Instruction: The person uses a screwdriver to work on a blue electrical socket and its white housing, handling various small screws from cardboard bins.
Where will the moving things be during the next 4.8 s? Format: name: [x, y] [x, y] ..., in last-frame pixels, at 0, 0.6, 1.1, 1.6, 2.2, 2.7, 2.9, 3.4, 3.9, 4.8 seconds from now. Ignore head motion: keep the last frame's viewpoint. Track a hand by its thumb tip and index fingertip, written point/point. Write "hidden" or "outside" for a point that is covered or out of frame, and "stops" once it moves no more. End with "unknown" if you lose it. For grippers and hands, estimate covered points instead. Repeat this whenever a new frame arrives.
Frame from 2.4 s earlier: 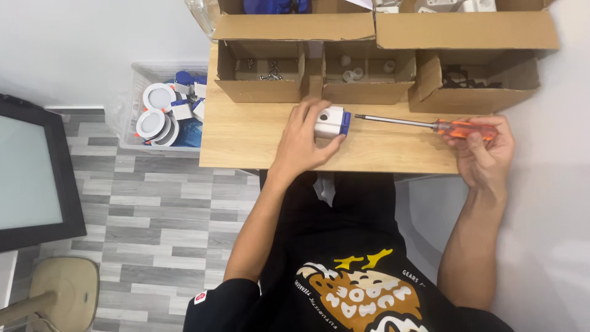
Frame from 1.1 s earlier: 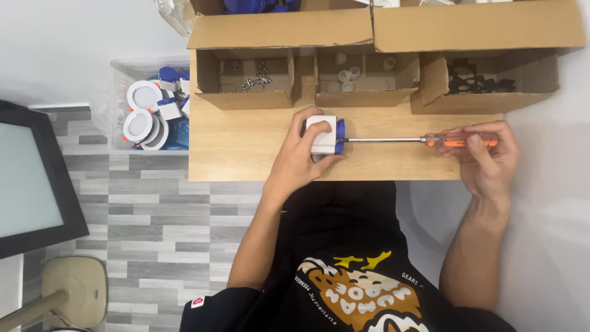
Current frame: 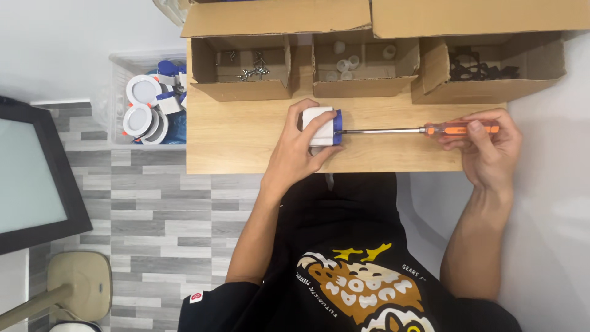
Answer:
orange-handled screwdriver: [423, 130] [422, 131] [419, 143] [418, 157] [416, 159] stops
small silver screw: [339, 132] [339, 133] [338, 139] [339, 145] stops
right hand: [471, 121]/[467, 123] [471, 121]/[464, 124] [451, 145]/[458, 140] [457, 147]/[446, 147] [457, 155]/[446, 150] [447, 172]/[459, 161] [457, 156]/[442, 161] [442, 176]/[458, 161] [449, 172]/[453, 164] [446, 178]/[459, 159]

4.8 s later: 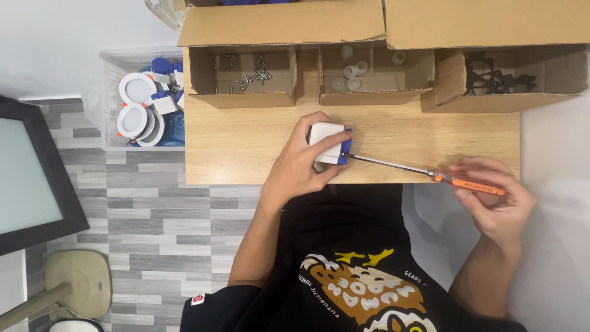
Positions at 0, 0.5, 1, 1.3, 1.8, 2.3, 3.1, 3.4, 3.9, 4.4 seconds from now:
orange-handled screwdriver: [430, 172] [429, 175] [428, 175] [429, 174] [428, 175] [429, 174] [434, 175] [440, 175] [441, 174] [445, 174]
small silver screw: [345, 154] [345, 155] [344, 155] [344, 154] [344, 155] [345, 155] [346, 156] [349, 155] [317, 126] [257, 73]
left hand: [346, 162]/[349, 134] [345, 162]/[349, 134] [345, 161]/[348, 134] [346, 161]/[349, 134] [346, 161]/[348, 134] [346, 162]/[349, 133] [345, 162]/[348, 133] [350, 163]/[349, 138] [342, 157]/[344, 152] [258, 70]/[248, 79]
right hand: [456, 191]/[470, 173] [462, 183]/[464, 179] [464, 176]/[455, 172] [458, 186]/[463, 178] [460, 178]/[456, 172] [446, 194]/[466, 169] [450, 188]/[467, 186] [456, 188]/[475, 189] [458, 188]/[479, 187] [462, 190]/[483, 191]

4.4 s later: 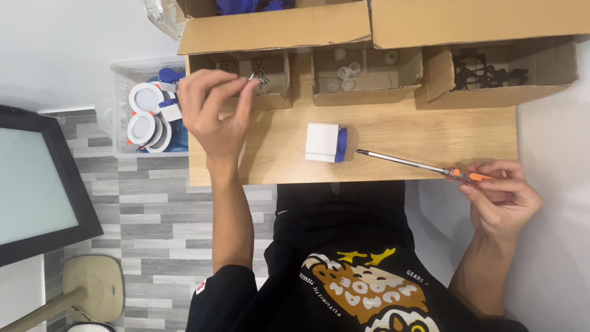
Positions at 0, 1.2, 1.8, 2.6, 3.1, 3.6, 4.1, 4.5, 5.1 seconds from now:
orange-handled screwdriver: [443, 171] [446, 165] [444, 169] [434, 168] [429, 172] [428, 174] [428, 178] [428, 173] [432, 175]
left hand: [253, 75]/[244, 83] [347, 163]/[339, 128] [346, 155]/[341, 141] [346, 158]/[350, 144] [343, 158]/[351, 146] stops
right hand: [461, 186]/[482, 187] [500, 178]/[508, 170] [501, 179]/[505, 171] [491, 175]/[490, 167] [471, 175]/[467, 170] [461, 193]/[469, 185] [462, 181]/[459, 177] [462, 185]/[466, 170] [468, 185]/[473, 178]

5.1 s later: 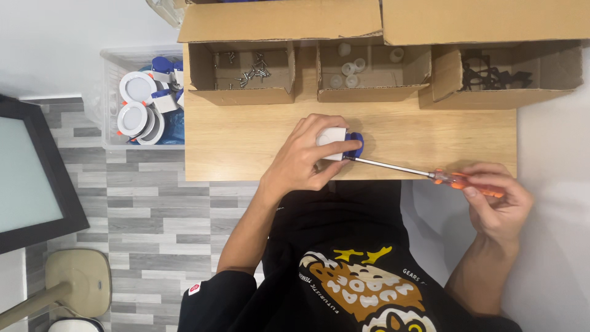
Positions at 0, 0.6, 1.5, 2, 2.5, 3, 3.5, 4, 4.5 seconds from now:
right hand: [467, 186]/[473, 180] [466, 184]/[467, 176] [465, 187]/[472, 178] [478, 178]/[463, 174] [462, 187]/[474, 179] [467, 181]/[467, 173] [449, 193]/[472, 170] [461, 182]/[471, 177] [466, 177]/[472, 169]

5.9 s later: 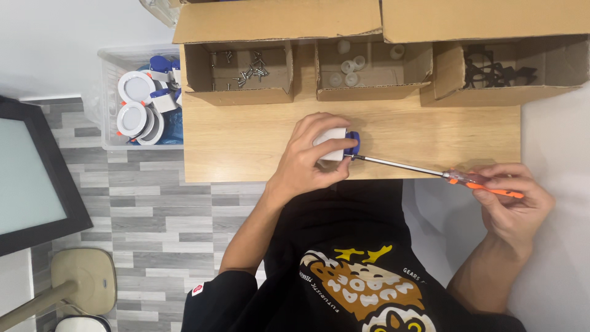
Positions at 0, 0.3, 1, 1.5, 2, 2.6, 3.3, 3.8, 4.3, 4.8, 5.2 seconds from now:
orange-handled screwdriver: [443, 174] [446, 174] [448, 175] [452, 167] [459, 169] [442, 169] [434, 167] [432, 170] stops
small silver screw: [348, 156] [350, 154] [248, 56] hidden hidden hidden hidden hidden hidden hidden hidden
left hand: [349, 153]/[355, 145] [351, 152]/[350, 151] [247, 56]/[240, 67] [353, 161]/[335, 119] [356, 164]/[341, 130] [353, 165]/[347, 145] [351, 165]/[353, 149] stops
right hand: [476, 190]/[490, 184] [481, 191]/[495, 186] [484, 193]/[498, 189] [493, 189]/[509, 174] [519, 175]/[524, 170] [498, 178]/[503, 168] [485, 169]/[489, 164] [473, 180]/[485, 171] [465, 177]/[474, 164] [468, 170]/[462, 165] [461, 184]/[475, 172]

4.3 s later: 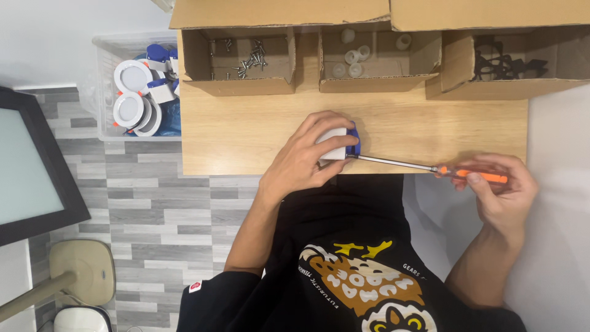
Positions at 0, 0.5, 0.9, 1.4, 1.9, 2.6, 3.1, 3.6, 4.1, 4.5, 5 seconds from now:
right hand: [469, 173]/[478, 159] [473, 165]/[466, 160] [465, 180]/[480, 168] [466, 171]/[465, 167] [482, 168]/[466, 161] [464, 183]/[485, 169] [468, 182]/[478, 174] [468, 172]/[467, 172] [462, 186]/[474, 167] [464, 181]/[472, 173] [471, 168]/[465, 167]

